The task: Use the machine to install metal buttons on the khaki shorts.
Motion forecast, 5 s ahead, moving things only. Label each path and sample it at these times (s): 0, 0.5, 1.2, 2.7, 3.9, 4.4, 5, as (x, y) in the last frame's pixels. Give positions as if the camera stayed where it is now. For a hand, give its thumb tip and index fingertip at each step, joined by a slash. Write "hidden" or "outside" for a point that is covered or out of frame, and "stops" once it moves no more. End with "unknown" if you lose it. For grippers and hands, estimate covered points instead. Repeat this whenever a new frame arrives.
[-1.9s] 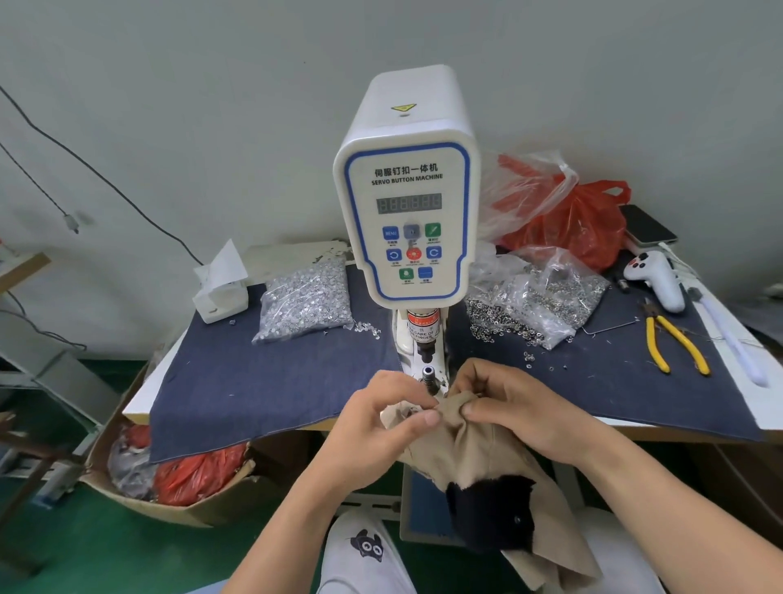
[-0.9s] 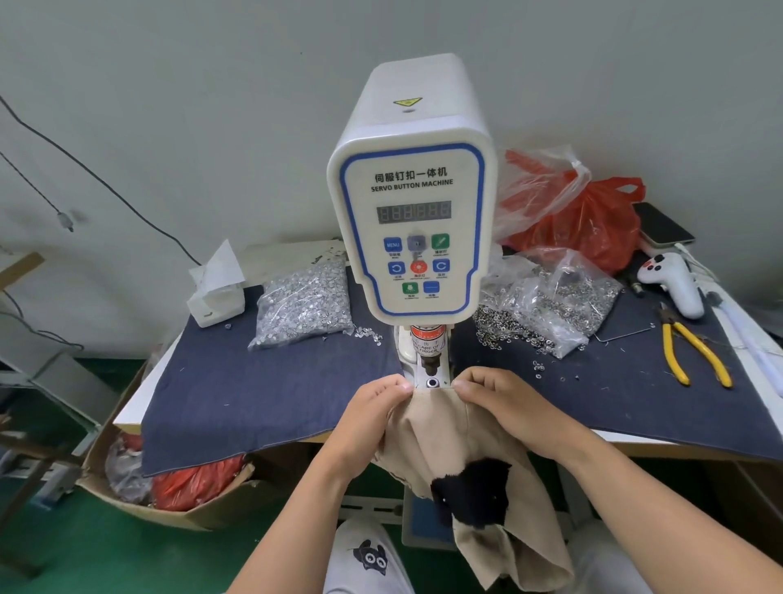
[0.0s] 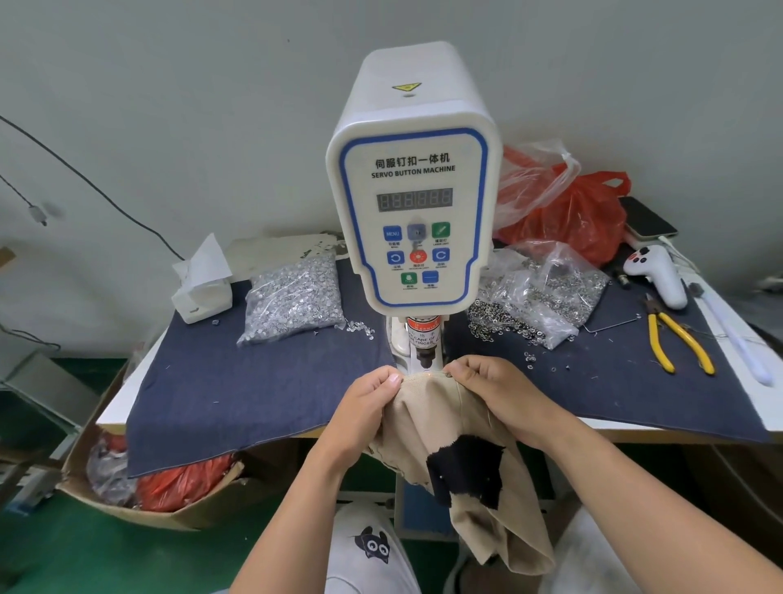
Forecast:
khaki shorts with black patches: (460, 459) (459, 460) (462, 463) (515, 520) (357, 469) (367, 469) (364, 471)
left hand: (398, 376)/(393, 402) (398, 376)/(392, 401) (401, 379)/(397, 405) (434, 448)/(440, 465) (360, 328)/(351, 333) (370, 330)/(369, 334) (360, 330)/(362, 330)
right hand: (448, 363)/(441, 383) (449, 363)/(442, 383) (454, 365)/(444, 377) (503, 422)/(486, 412) (485, 332)/(493, 335) (495, 332)/(494, 330) (471, 325)/(473, 332)

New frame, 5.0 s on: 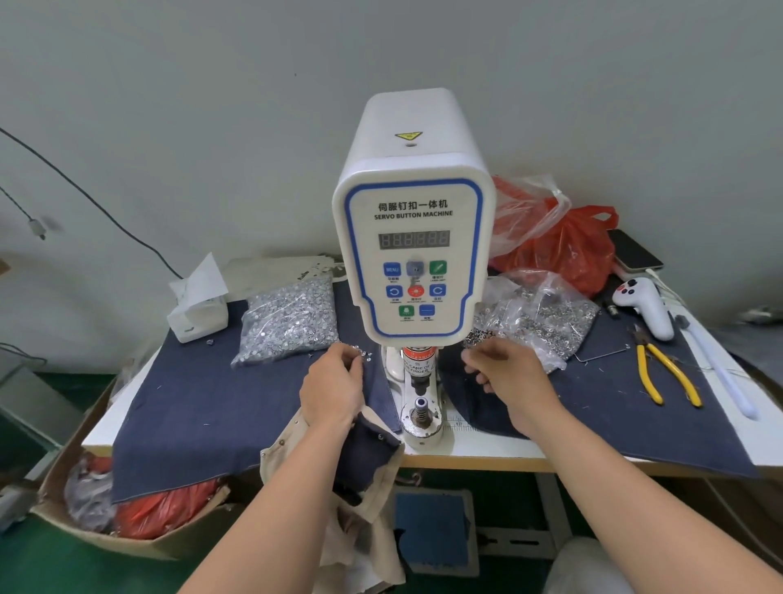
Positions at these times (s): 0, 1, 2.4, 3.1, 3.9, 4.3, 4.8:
khaki shorts with black patches: (355, 500) (351, 515) (408, 535) (414, 544) (463, 562) (472, 552) (456, 552)
small silver button part: (363, 355) (359, 382) (417, 400) (423, 410) stops
left hand: (355, 354)/(357, 354) (344, 373)/(356, 381) (420, 393)/(416, 399) (367, 389)/(392, 405) (419, 449)/(419, 449) (419, 450)/(419, 471) (417, 449)/(402, 462)
right hand: (465, 353)/(467, 360) (425, 392)/(421, 403) (485, 387)/(471, 397) (410, 471)/(412, 452) (445, 457)/(444, 453) (457, 431)/(458, 433) (442, 431)/(448, 449)

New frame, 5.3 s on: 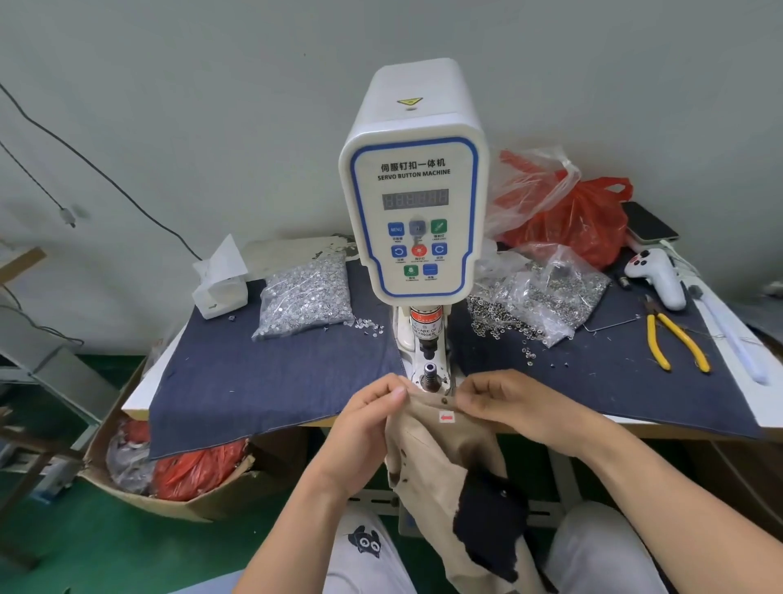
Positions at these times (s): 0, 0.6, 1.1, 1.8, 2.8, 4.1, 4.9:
khaki shorts with black patches: (459, 490) (452, 459) (450, 453) (448, 456) (448, 455) (441, 482) (376, 459)
left hand: (415, 389)/(410, 408) (400, 364)/(396, 393) (400, 367)/(410, 390) (409, 366)/(411, 388) (399, 369)/(416, 384) (411, 388)/(394, 416) (362, 329)/(366, 327)
right hand: (450, 395)/(461, 415) (456, 356)/(467, 377) (461, 356)/(475, 376) (459, 357)/(473, 378) (461, 360)/(472, 379) (451, 376)/(451, 387) (500, 323)/(499, 335)

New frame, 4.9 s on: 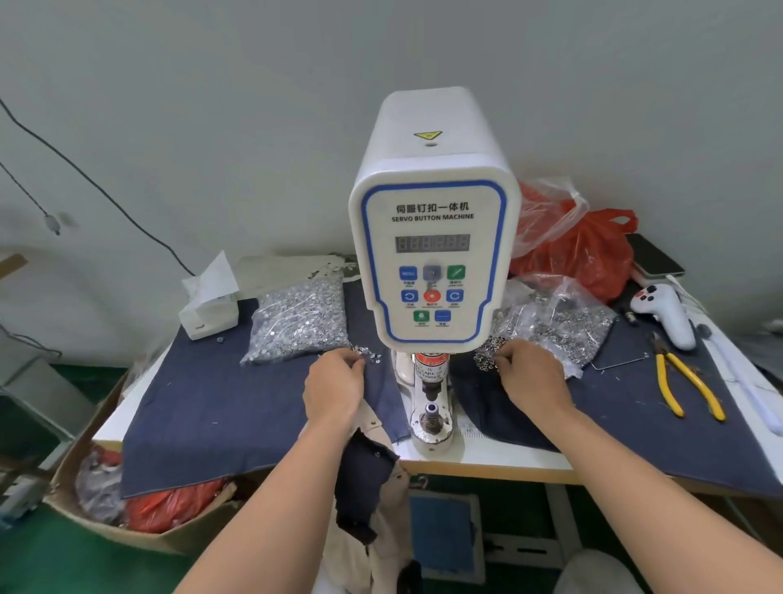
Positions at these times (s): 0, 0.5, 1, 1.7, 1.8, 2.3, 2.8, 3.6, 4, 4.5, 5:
khaki shorts with black patches: (369, 502) (365, 513) (382, 543) (399, 548) (406, 550) (424, 545) (433, 544) (422, 544) (399, 554) (418, 550) (465, 574)
small silver button part: hidden (361, 359) (392, 399) (399, 399) (408, 399) (424, 401) (432, 405) (433, 411) stops
left hand: (358, 358)/(362, 356) (356, 363)/(365, 358) (374, 394)/(388, 390) (396, 392)/(399, 392) (404, 392)/(409, 393) (419, 394)/(425, 393) (429, 394)/(432, 395) (380, 404)/(385, 402) (340, 400)/(359, 396) (341, 397)/(370, 436) (440, 471)/(443, 469)
right hand: (504, 357)/(503, 371) (472, 378)/(469, 384) (432, 406)/(432, 413) (469, 392)/(455, 400) (486, 389)/(468, 398) (501, 389)/(482, 400) (502, 388)/(481, 401) (484, 406)/(470, 413) (437, 511)/(432, 500) (457, 428)/(465, 456) (447, 473)/(442, 455)

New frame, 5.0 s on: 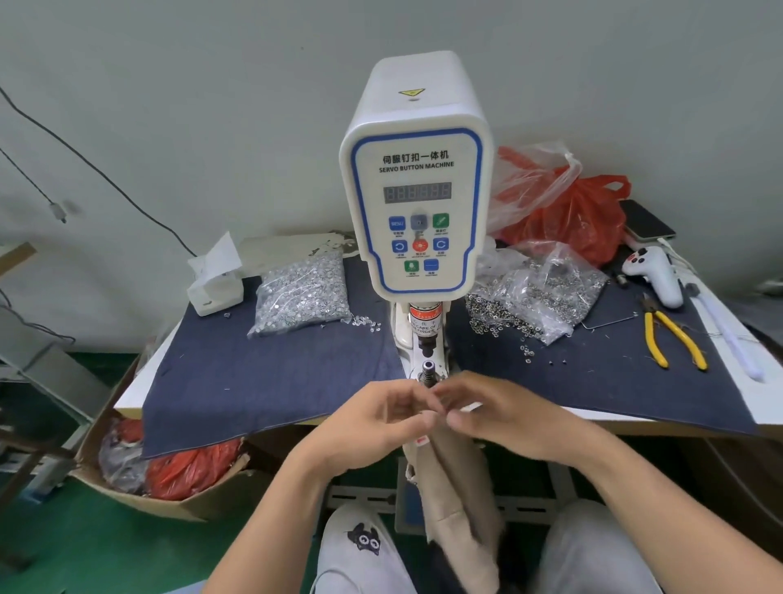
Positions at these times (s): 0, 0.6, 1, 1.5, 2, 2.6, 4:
khaki shorts with black patches: (459, 502) (448, 484) (445, 455) (445, 452) (444, 454) (443, 454) (420, 489)
left hand: (435, 416)/(438, 414) (415, 388)/(407, 407) (409, 358)/(400, 384) (399, 358)/(397, 385) (397, 361)/(396, 386) (397, 362)/(394, 387) (348, 400)/(350, 399)
right hand: (442, 418)/(437, 404) (443, 415)/(461, 429) (455, 366)/(478, 380) (449, 355)/(479, 373) (449, 357)/(477, 382) (450, 358)/(473, 385) (463, 402)/(456, 407)

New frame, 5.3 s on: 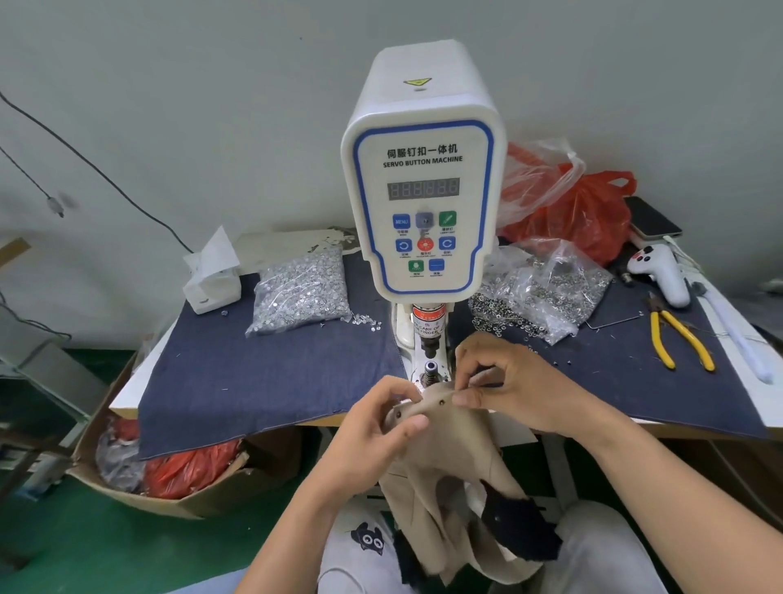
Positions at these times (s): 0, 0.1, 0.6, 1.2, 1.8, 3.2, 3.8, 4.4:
khaki shorts with black patches: (455, 484) (450, 484) (443, 474) (370, 463) (379, 464) (406, 491) (405, 492) (416, 492)
left hand: (430, 414)/(423, 396) (420, 412)/(417, 397) (403, 372)/(404, 397) (356, 327)/(361, 325) (376, 321)/(373, 318) (427, 357)/(428, 354) (426, 360)/(430, 363) (393, 372)/(405, 361)
right hand: (451, 402)/(460, 393) (450, 394)/(460, 391) (443, 374)/(447, 377) (499, 323)/(506, 336) (501, 319)/(505, 329) (474, 355)/(457, 364) (482, 362)/(466, 371) (425, 428)/(427, 426)

